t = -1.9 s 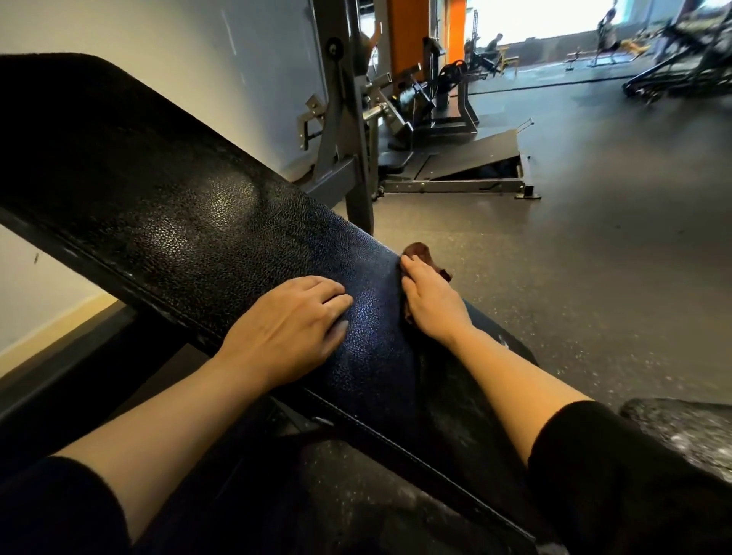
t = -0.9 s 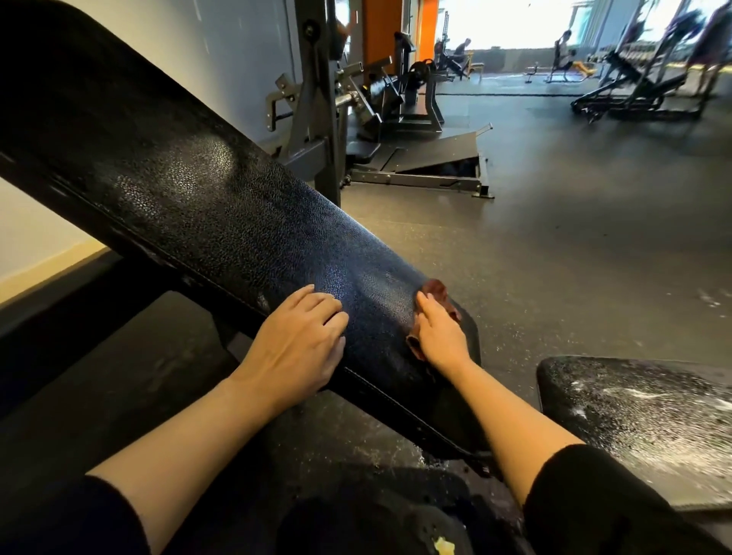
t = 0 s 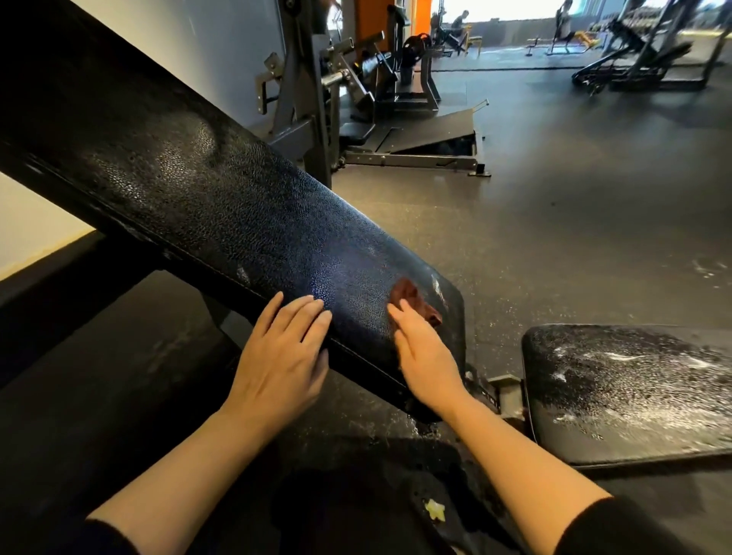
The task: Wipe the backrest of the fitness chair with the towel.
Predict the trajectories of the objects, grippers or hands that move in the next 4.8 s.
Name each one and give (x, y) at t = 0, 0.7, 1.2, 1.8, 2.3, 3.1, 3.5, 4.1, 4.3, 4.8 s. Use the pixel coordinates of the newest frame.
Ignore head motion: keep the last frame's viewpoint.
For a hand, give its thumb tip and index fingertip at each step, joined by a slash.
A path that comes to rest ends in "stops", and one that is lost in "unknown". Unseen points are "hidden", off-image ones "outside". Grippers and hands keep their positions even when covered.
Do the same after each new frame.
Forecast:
dark brown towel: (414, 307) (425, 341) (436, 320) (441, 298) (440, 282) (403, 260) (378, 233) (428, 259) (355, 217) (357, 261)
left hand: (322, 349)/(321, 316) (364, 368)/(368, 344) (393, 324)/(393, 303) (398, 319)/(388, 312) (398, 318)/(388, 313) (393, 320)/(388, 315) (391, 320)/(384, 317) (391, 318)/(384, 314) (389, 320)/(381, 319) (332, 313)/(334, 297)
right hand: (396, 331)/(388, 304) (407, 373)/(396, 337) (422, 344)/(416, 312) (432, 312)/(427, 287) (428, 294)/(420, 276) (392, 282)/(389, 259) (360, 248)/(366, 221) (411, 265)/(412, 249) (339, 235)/(337, 210) (338, 276)/(335, 248)

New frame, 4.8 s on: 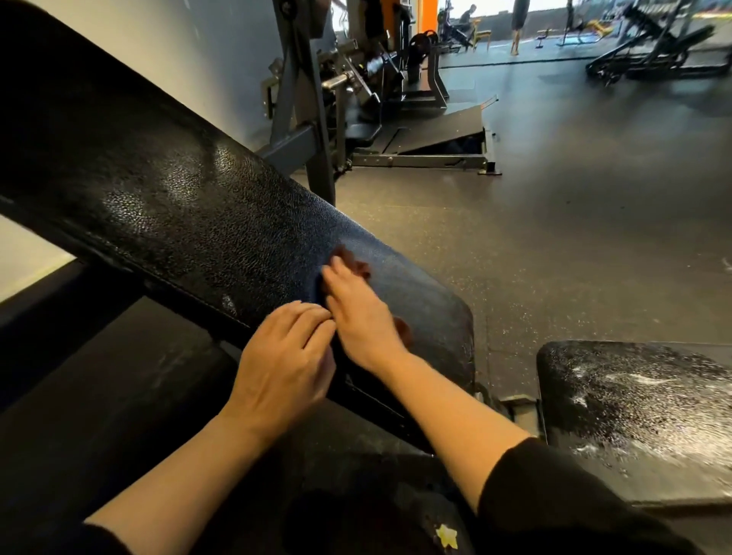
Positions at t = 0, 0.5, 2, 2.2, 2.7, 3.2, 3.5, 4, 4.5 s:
dark brown towel: (355, 280) (415, 351) (255, 269) (260, 270) (249, 216) (179, 230) (160, 204) (231, 245) (336, 305)
left hand: (325, 342)/(328, 324) (326, 389)/(327, 345) (173, 359)/(183, 297) (201, 354)/(208, 297) (182, 337)/(178, 273) (124, 325)/(114, 268) (110, 298)/(98, 243) (179, 335)/(177, 291) (301, 374)/(310, 333)
right hand: (334, 297)/(331, 266) (378, 355)/(381, 324) (219, 297)/(215, 256) (233, 307)/(227, 266) (208, 280)/(194, 196) (126, 272)/(100, 219) (108, 232)/(84, 198) (181, 268)/(176, 231) (315, 340)/(303, 305)

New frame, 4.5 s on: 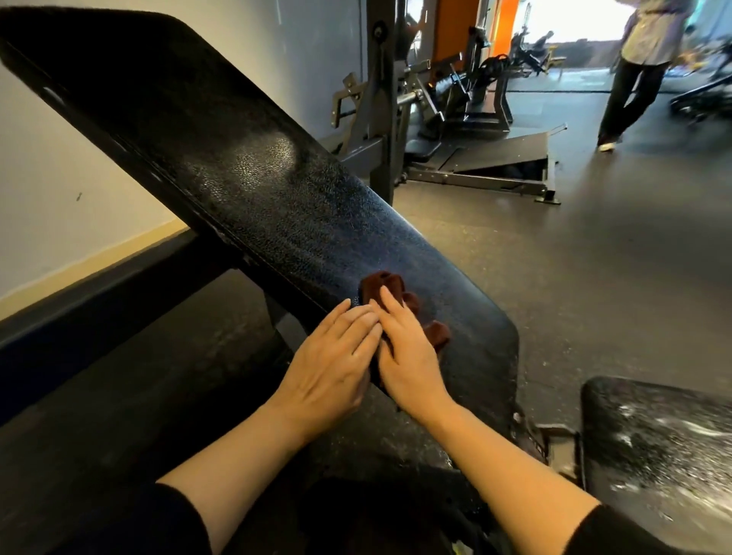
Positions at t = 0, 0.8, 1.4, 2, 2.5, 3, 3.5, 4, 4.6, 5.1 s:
dark brown towel: (398, 302) (321, 252) (368, 236) (396, 293) (460, 313) (481, 301) (469, 282) (464, 291) (506, 338) (485, 380)
left hand: (363, 357)/(372, 323) (267, 302)/(266, 262) (267, 307)/(274, 269) (354, 344)/(361, 316) (412, 358)/(414, 336) (430, 352)/(426, 326) (427, 353)/(425, 328) (427, 351)/(426, 328) (430, 349)/(427, 327) (413, 387)/(422, 358)
right hand: (375, 330)/(368, 297) (289, 272)/(285, 241) (344, 245)/(343, 221) (389, 317)/(375, 289) (455, 328)/(447, 302) (473, 312)/(471, 292) (455, 294)/(455, 275) (450, 308)/(450, 287) (497, 348)/(497, 327) (460, 390)/(464, 361)

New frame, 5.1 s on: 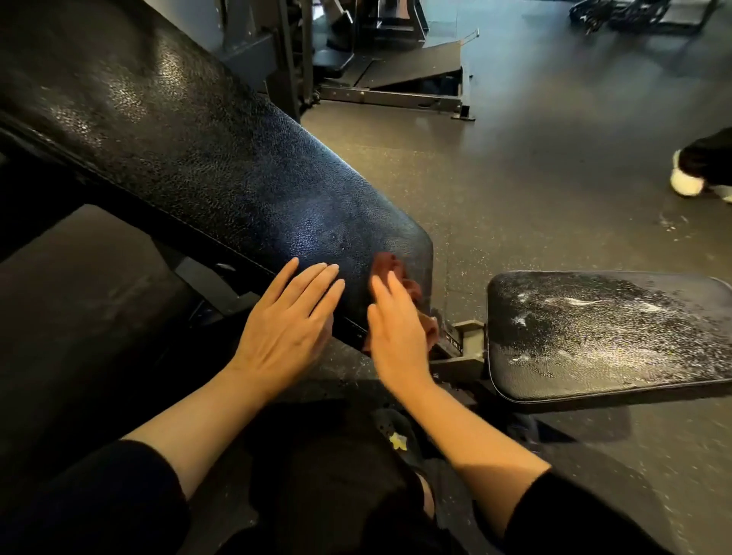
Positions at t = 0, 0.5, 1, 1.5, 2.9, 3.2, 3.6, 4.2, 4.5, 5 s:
dark brown towel: (398, 288) (348, 268) (367, 237) (369, 248) (378, 214) (371, 202) (382, 231) (414, 312) (358, 296) (244, 220)
left hand: (325, 305)/(332, 275) (297, 319)/(309, 271) (296, 305)/(302, 256) (302, 302)/(306, 260) (307, 259)/(304, 231) (336, 279)/(316, 239) (336, 282)/(318, 240) (318, 324)/(319, 289) (308, 324)/(309, 285) (158, 278)/(149, 217)
right hand: (374, 301)/(377, 274) (321, 299)/(323, 259) (335, 267)/(363, 209) (378, 276)/(373, 250) (372, 213)/(368, 195) (370, 215)/(363, 194) (378, 240)/(373, 221) (414, 304)/(410, 278) (355, 314)/(350, 278) (231, 217)/(226, 174)

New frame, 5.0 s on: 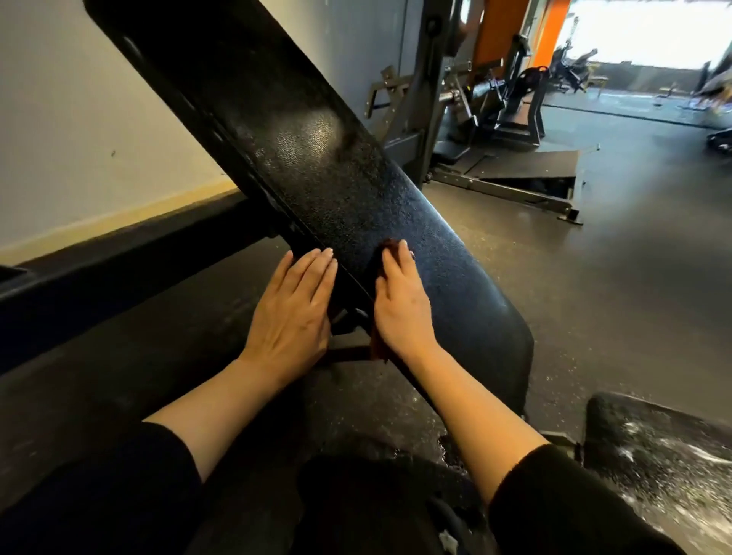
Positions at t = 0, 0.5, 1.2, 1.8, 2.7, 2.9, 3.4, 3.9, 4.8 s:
dark brown towel: (388, 280) (285, 184) (115, 82) (111, 50) (137, 88) (134, 75) (154, 89) (170, 110) (235, 181)
left hand: (320, 309)/(325, 263) (267, 251)/(257, 215) (108, 78)/(75, 26) (86, 20)/outside (105, 34)/(93, 6) (114, 40)/(111, 21) (150, 77)/(133, 50) (167, 97)/(153, 74) (231, 179)/(219, 155)
right hand: (380, 276)/(385, 243) (290, 222)/(269, 180) (200, 95)/(185, 47) (169, 71)/(159, 44) (170, 72)/(158, 41) (169, 73)/(160, 44) (172, 76)/(162, 47) (173, 76)/(164, 49) (247, 152)/(228, 118)

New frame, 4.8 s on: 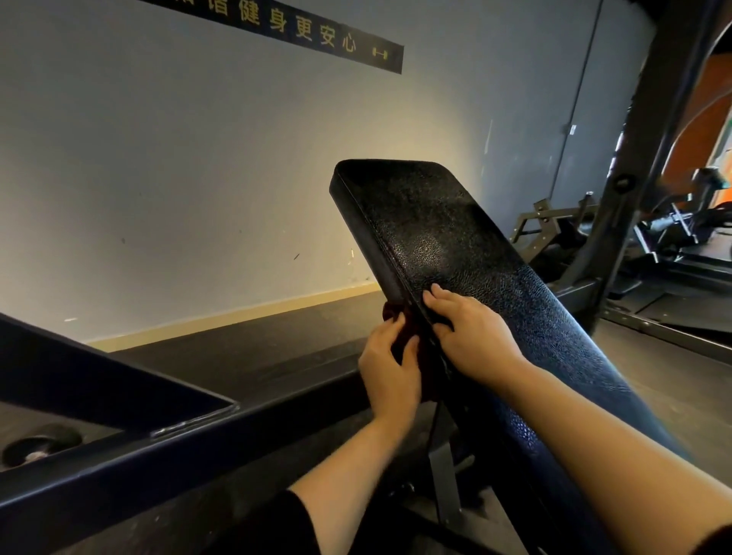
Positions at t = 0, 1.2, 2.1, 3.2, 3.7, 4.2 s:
dark brown towel: (414, 341) (335, 244) (371, 268) (393, 294) (429, 382) (452, 416)
left hand: (411, 339)/(405, 315) (344, 235)/(329, 217) (364, 247)/(359, 227) (389, 288)/(387, 268) (422, 352)/(413, 334) (440, 390)/(433, 373)
right hand: (433, 318)/(421, 283) (436, 318)/(422, 284) (434, 319)/(421, 283) (493, 380)/(472, 342) (498, 395)/(472, 348) (500, 396)/(474, 348)

